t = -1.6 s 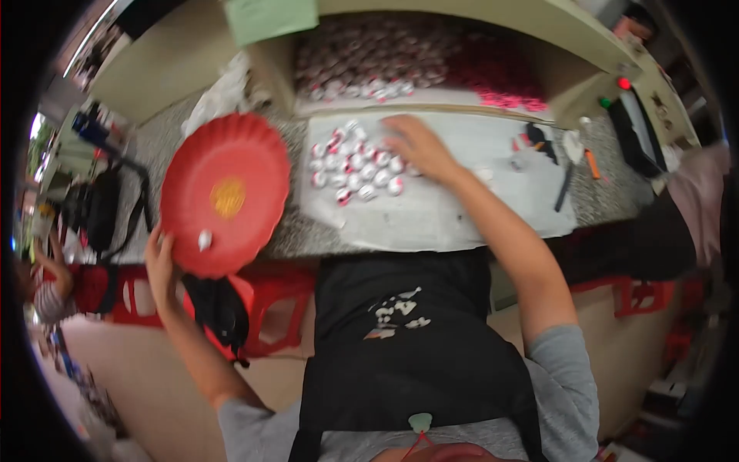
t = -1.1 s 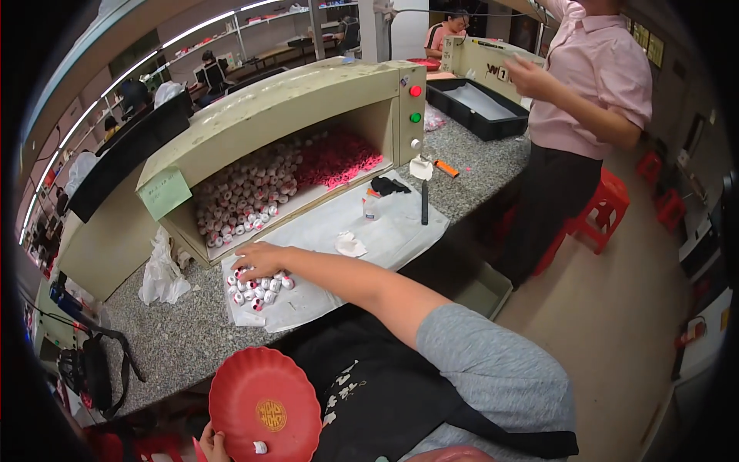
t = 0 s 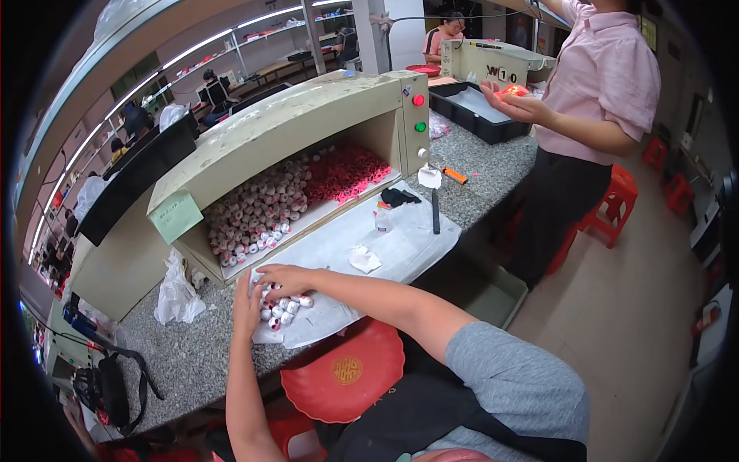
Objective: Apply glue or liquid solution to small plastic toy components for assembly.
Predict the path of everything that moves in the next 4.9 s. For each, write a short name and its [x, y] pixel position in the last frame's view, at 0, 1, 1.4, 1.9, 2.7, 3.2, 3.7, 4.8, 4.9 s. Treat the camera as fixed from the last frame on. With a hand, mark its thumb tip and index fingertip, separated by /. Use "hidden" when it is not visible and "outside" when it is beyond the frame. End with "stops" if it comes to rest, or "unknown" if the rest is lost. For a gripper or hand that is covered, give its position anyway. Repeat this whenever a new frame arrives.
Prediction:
red scalloped plate: [344, 372] [358, 368] [312, 420] [194, 372] [190, 341] stops
bunch of white toy heads with pink sunglasses: [281, 305] [339, 369] [315, 397] [198, 358] [193, 334] stops
red snack packet: hidden hidden hidden hidden [543, 134] [330, 249] [295, 246] [281, 262] [279, 263]
left hand: [258, 286]/[248, 271] [309, 393]/[275, 377] [263, 452]/[252, 430] [178, 414]/[171, 396] [173, 376]/[142, 379] [336, 287]/[307, 234] [306, 254]/[304, 247] [279, 260]/[275, 260] [280, 262]/[277, 262]
right hand: [271, 299]/[259, 285] [354, 373]/[340, 369] [357, 320]/[346, 313] [449, 179]/[437, 172] [538, 151]/[545, 129] [334, 260]/[338, 241] [306, 239]/[307, 239] [283, 253]/[286, 251] [284, 256]/[287, 253]

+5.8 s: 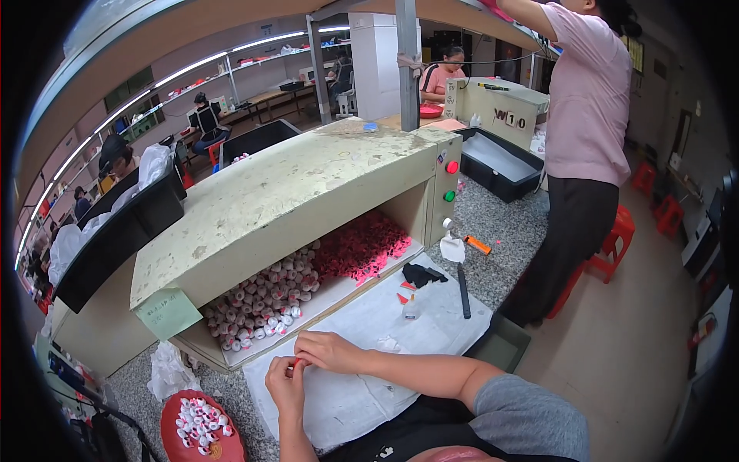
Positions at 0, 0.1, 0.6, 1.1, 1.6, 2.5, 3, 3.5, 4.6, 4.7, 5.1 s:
red snack packet: [298, 363] [298, 362] [309, 343] [304, 349] [316, 357] [350, 447] outside [289, 415] [290, 392] [290, 391] [292, 386]
left hand: [301, 363]/[295, 360] [301, 363]/[298, 361] [301, 354]/[300, 351] [292, 363]/[291, 358] [301, 371]/[299, 350] [325, 442]/[324, 431] outside [284, 426]/[279, 419] [291, 400]/[284, 392] stops
right hand: [302, 356]/[304, 351] [304, 358]/[306, 352] [320, 305]/[322, 309] [319, 347]/[302, 336] [326, 352]/[312, 348] [352, 419]/[340, 419] outside [312, 404]/[284, 393] [300, 384]/[292, 382] [303, 383]/[293, 381] [310, 385]/[285, 384]

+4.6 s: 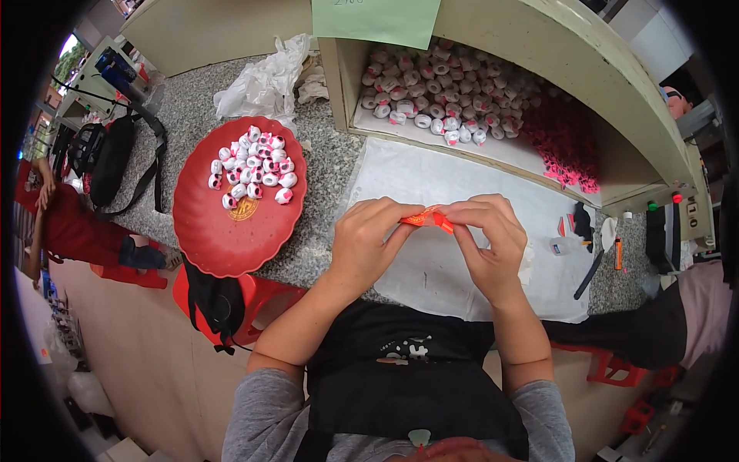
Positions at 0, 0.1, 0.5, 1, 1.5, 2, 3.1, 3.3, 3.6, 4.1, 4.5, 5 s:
red snack packet: [428, 219] [429, 218] [428, 212] [422, 236] [413, 221] [468, 217] hidden hidden hidden hidden hidden hidden
crumpled white tissue wad: [266, 84] [266, 84] [266, 84] [266, 84] [266, 84] [266, 84] [259, 77] [235, 56] [180, 50] [97, 26] [152, 76] [150, 67]
left hand: [413, 225]/[417, 211] [413, 225]/[416, 211] [412, 221]/[414, 208] [417, 240]/[424, 229] [411, 232]/[412, 219] outside [272, 84]/[268, 63] [254, 69]/[259, 53] [202, 41]/[191, 28] [132, 13]/outside [168, 63]/[162, 49] [195, 66]/[181, 46]
right hand: [454, 224]/[457, 217] [455, 223]/[455, 215] [462, 234]/[452, 214] [448, 243]/[446, 230] [434, 240]/[431, 197] [471, 231]/[477, 207] [294, 93]/[280, 76] [273, 68]/[272, 57] [245, 63]/[250, 45] [333, 90]/[334, 88] [324, 89]/[328, 89] [197, 35]/[199, 34]

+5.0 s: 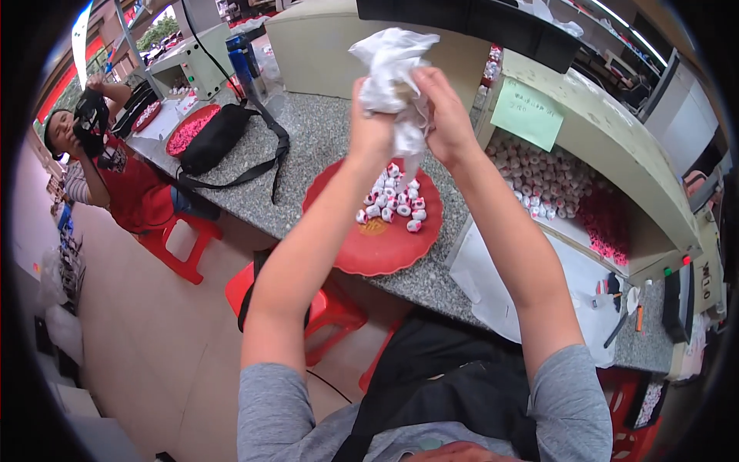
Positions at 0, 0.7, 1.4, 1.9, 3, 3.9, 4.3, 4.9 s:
crumpled white tissue wad: [395, 81] [371, 132] [406, 116] [425, 121] [228, 142] [99, 260] hidden hidden
left hand: [405, 99]/[389, 76] [352, 112]/[360, 107] [417, 88]/[408, 85] [395, 111]/[394, 106] [224, 263]/[217, 222] [120, 278]/[111, 284] [415, 232]/[415, 199] [566, 173]/[572, 165]
right hand: [422, 80]/[413, 78] [360, 133]/[370, 116] [416, 103]/[408, 101] [439, 116]/[437, 110] [223, 191]/[223, 154] [473, 353]/[460, 330] [603, 333]/[607, 320] [585, 310]/[603, 298]

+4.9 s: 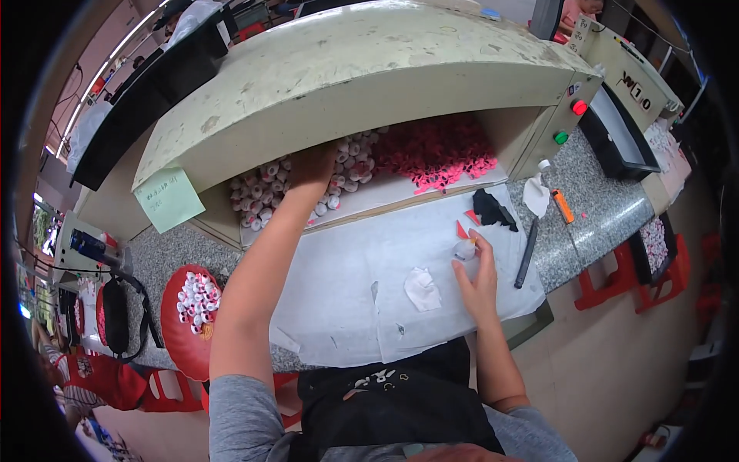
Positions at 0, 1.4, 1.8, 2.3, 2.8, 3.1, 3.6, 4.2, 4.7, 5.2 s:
clear glue bottle with orange nozzle: [465, 248] [377, 297] [356, 324] [353, 327] [355, 327] [356, 326] [353, 328] [427, 237] [433, 202] [375, 298]
white toy head with pink bow: hidden [321, 291] [329, 294] [329, 294] [333, 296] [336, 296] [336, 296] [325, 292] [327, 289] [336, 293]
left hand: [332, 138]/[334, 122] [322, 303]/[315, 279] [329, 308]/[322, 282] [329, 307]/[323, 283] [332, 309]/[327, 285] [337, 309]/[331, 285] [339, 310]/[333, 288] [328, 304]/[318, 281] [330, 301]/[322, 279] [338, 306]/[330, 285]
right hand: [457, 264]/[474, 236] [381, 311]/[401, 282] [350, 344]/[382, 318] [348, 348]/[372, 321] unknown

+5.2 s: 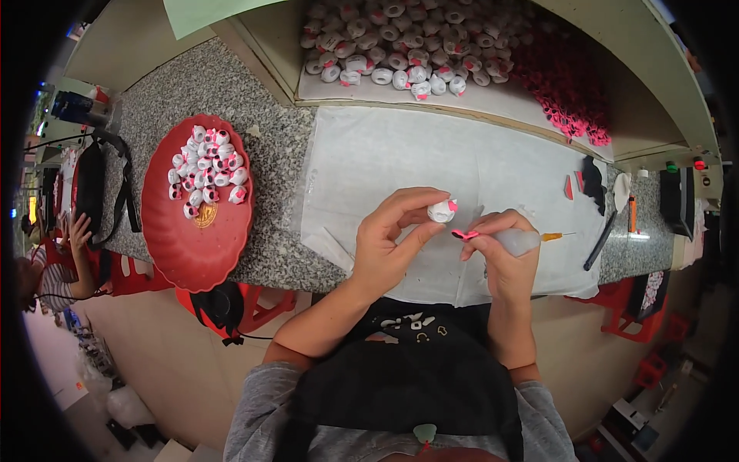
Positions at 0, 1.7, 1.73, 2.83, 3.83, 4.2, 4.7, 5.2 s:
clear glue bottle with orange nozzle: [514, 243] [490, 244] [490, 244] [488, 241] [509, 239] [488, 242] [515, 245] [524, 248]
white toy head with pink bow: [442, 210] [455, 237] [455, 236] [452, 223] [429, 260] [331, 257] [237, 252] [237, 252]
tiny pink toy sunglasses: [465, 234] [458, 243] [458, 242] [453, 229] [439, 265] [367, 263] [287, 258] [233, 253]
white toy head with pink bow: hidden hidden hidden hidden hidden hidden [476, 88] [499, 83]
left hand: [437, 228]/[438, 196] [443, 246]/[451, 222] [443, 246]/[451, 222] [439, 235]/[445, 206] [459, 240]/[468, 221] [361, 226]/[357, 206] [458, 117]/[475, 87] [505, 95]/[510, 73]
right hand: [476, 236]/[485, 231] [450, 246]/[456, 220] [450, 246]/[456, 220] [451, 233]/[452, 203] [474, 234]/[476, 206] [452, 238]/[461, 190] [499, 252]/[518, 207] [515, 263]/[521, 223]

